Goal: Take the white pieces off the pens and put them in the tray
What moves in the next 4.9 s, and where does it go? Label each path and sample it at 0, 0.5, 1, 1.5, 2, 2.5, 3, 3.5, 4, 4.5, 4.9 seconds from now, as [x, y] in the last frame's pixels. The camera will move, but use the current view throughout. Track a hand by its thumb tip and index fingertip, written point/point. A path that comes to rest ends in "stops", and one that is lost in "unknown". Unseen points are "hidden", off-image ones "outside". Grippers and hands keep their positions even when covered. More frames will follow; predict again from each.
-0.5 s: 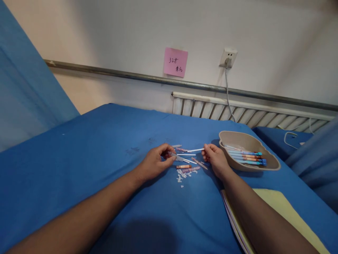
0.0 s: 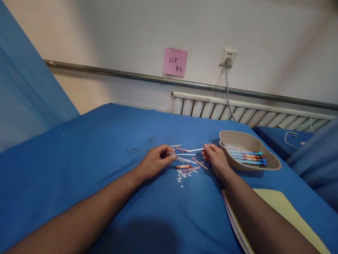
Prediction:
translucent pen barrel: [176, 146] [176, 146] [176, 146] [176, 146] [176, 146] [176, 146] [176, 146] [178, 136] [176, 150] [181, 151] [180, 151]
translucent pen barrel: [178, 159] [173, 160] [170, 166] stops
translucent pen barrel: [172, 159] [172, 159] [172, 159] [175, 154] [171, 146] [165, 142] [171, 162] stops
left hand: [177, 157]/[174, 157] [171, 159]/[169, 159] [169, 159]/[169, 159] [174, 155]/[174, 154] [169, 147]/[166, 147] [163, 142]/[162, 143] [170, 148]/[171, 148] [179, 139]/[176, 141] [177, 152]/[178, 150] [180, 155]/[180, 152] [180, 153]/[180, 153]

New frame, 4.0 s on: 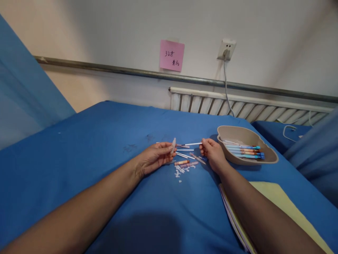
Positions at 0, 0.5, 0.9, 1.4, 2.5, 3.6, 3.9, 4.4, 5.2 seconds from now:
white pen refill: [193, 144] [195, 143] [195, 143] [195, 144] [193, 144] [183, 155] [183, 157] [178, 142] [172, 139]
translucent pen barrel: [173, 146] [178, 147] [177, 147] hidden [173, 146] [174, 158] [174, 163] [172, 149] [166, 146]
pink patterned pen top: [198, 159] [198, 159] [198, 159] [198, 159] [198, 159] [198, 159] [198, 159] [198, 159] [192, 155]
left hand: [174, 148]/[175, 146] [177, 151]/[177, 148] [177, 149]/[177, 149] [162, 152]/[163, 152] [172, 148]/[169, 147] [179, 154]/[177, 159] [180, 158]/[180, 165] [175, 151]/[174, 151] [170, 145]/[168, 146]
right hand: [202, 139]/[202, 146] [205, 138]/[204, 144] [204, 138]/[204, 145] [204, 139]/[204, 145] [203, 138]/[202, 145] [188, 149]/[191, 156] [189, 148]/[191, 156] [205, 137]/[203, 142] [194, 157]/[194, 153]

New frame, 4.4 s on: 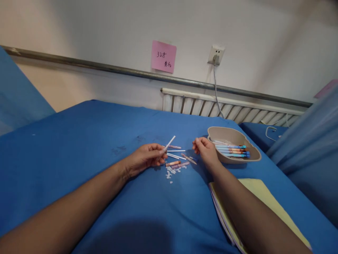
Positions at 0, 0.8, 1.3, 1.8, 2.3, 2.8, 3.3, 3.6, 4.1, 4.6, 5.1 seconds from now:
white pen refill: [169, 144] [163, 141] [171, 148] [168, 154] hidden hidden hidden hidden hidden hidden hidden
translucent pen barrel: [163, 151] [158, 148] [163, 150] [161, 153] [163, 156] [163, 154] [167, 154] [167, 153] [167, 155] [163, 148] [170, 153]
pink patterned pen top: [190, 159] [184, 156] [185, 146] [181, 152] [176, 157] [177, 156] [178, 155] [178, 154] [181, 155] [182, 150] [211, 141]
left hand: [166, 153]/[166, 153] [161, 147]/[160, 148] [164, 151]/[164, 151] [167, 156]/[167, 156] [170, 160]/[170, 158] [170, 157]/[168, 149] [168, 151]/[167, 154] [168, 151]/[168, 152] [169, 156]/[167, 155] [165, 150]/[162, 146] [169, 152]/[168, 149]
right hand: [196, 138]/[194, 144] [186, 158]/[185, 155] [188, 146]/[186, 147] [182, 153]/[180, 154] [177, 158]/[176, 158] [179, 156]/[177, 156] [179, 155]/[177, 155] [179, 155]/[177, 156] [178, 156]/[177, 157] [179, 154]/[180, 148] [176, 157]/[173, 155]

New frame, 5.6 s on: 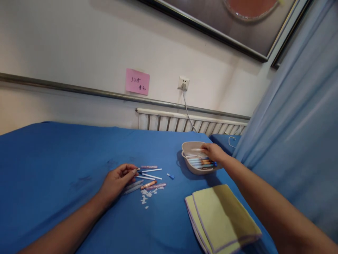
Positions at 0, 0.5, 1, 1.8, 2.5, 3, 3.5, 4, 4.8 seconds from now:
left hand: [139, 170]/[138, 169] [135, 169]/[134, 168] [134, 171]/[133, 171] [130, 167]/[129, 167] [137, 174]/[138, 174] [134, 180]/[137, 181] [135, 182]/[138, 181] [134, 183]/[137, 184] [137, 193]/[139, 189]
right hand: [203, 150]/[201, 151] [197, 155]/[198, 158] [153, 172]/[150, 171] [150, 186]/[152, 185] [161, 168]/[162, 173] [159, 178]/[158, 179] [160, 177]/[158, 176] [159, 177]/[158, 177] [159, 170]/[158, 173]

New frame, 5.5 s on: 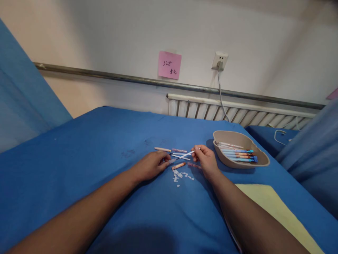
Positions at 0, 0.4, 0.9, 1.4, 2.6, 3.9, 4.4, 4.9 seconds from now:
translucent pen barrel: [170, 162] [170, 161] [171, 169] [174, 169] [168, 159] [167, 157] [170, 158] [171, 159]
pink patterned pen top: [194, 166] [194, 166] [194, 166] [194, 166] [194, 166] [194, 164] [194, 151] [189, 155]
white pen refill: [187, 154] [188, 153] [186, 156] [180, 163] [176, 149] [173, 148] [179, 152] [180, 157]
left hand: [172, 163]/[172, 163] [172, 163]/[173, 163] [175, 167]/[175, 169] [177, 166]/[180, 169] [173, 153]/[175, 158] [171, 152]/[171, 156] [175, 157]/[174, 159] [176, 159]/[174, 161]
right hand: [195, 146]/[192, 151] [197, 145]/[194, 150] [195, 145]/[192, 152] [187, 153]/[186, 162] [197, 145]/[198, 151] [191, 165]/[192, 165] [193, 150]/[193, 152] [189, 155]/[191, 157]

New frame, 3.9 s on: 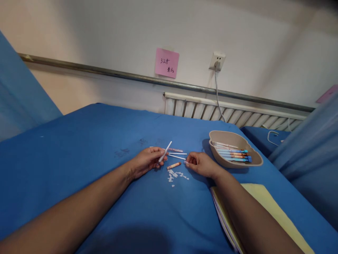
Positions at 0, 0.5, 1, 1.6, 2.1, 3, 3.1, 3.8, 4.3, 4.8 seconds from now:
translucent pen barrel: [162, 157] [165, 158] [166, 159] [166, 159] [167, 161] [171, 160] [170, 159] [171, 159] [173, 160] [170, 162]
pink patterned pen top: [189, 164] [189, 151] [184, 155] [183, 157] [179, 162] [181, 161] [181, 161] [181, 161] [182, 161] [180, 165]
white pen refill: [167, 147] [174, 152] [175, 157] [174, 157] hidden hidden hidden hidden hidden hidden
left hand: [167, 152]/[166, 155] [170, 157]/[169, 159] [171, 159]/[170, 161] [170, 158]/[168, 161] [174, 164]/[174, 164] [172, 156]/[172, 161] [173, 163]/[172, 159] [173, 164]/[172, 156] [173, 159]/[173, 161] [173, 167]/[175, 153]
right hand: [186, 165]/[187, 165] [188, 150]/[189, 152] [185, 155]/[186, 157] [185, 156]/[187, 158] [177, 162]/[179, 163] [180, 160]/[181, 162] [180, 160]/[180, 163] [180, 160]/[181, 163] [180, 160]/[181, 163] [177, 164]/[177, 166]

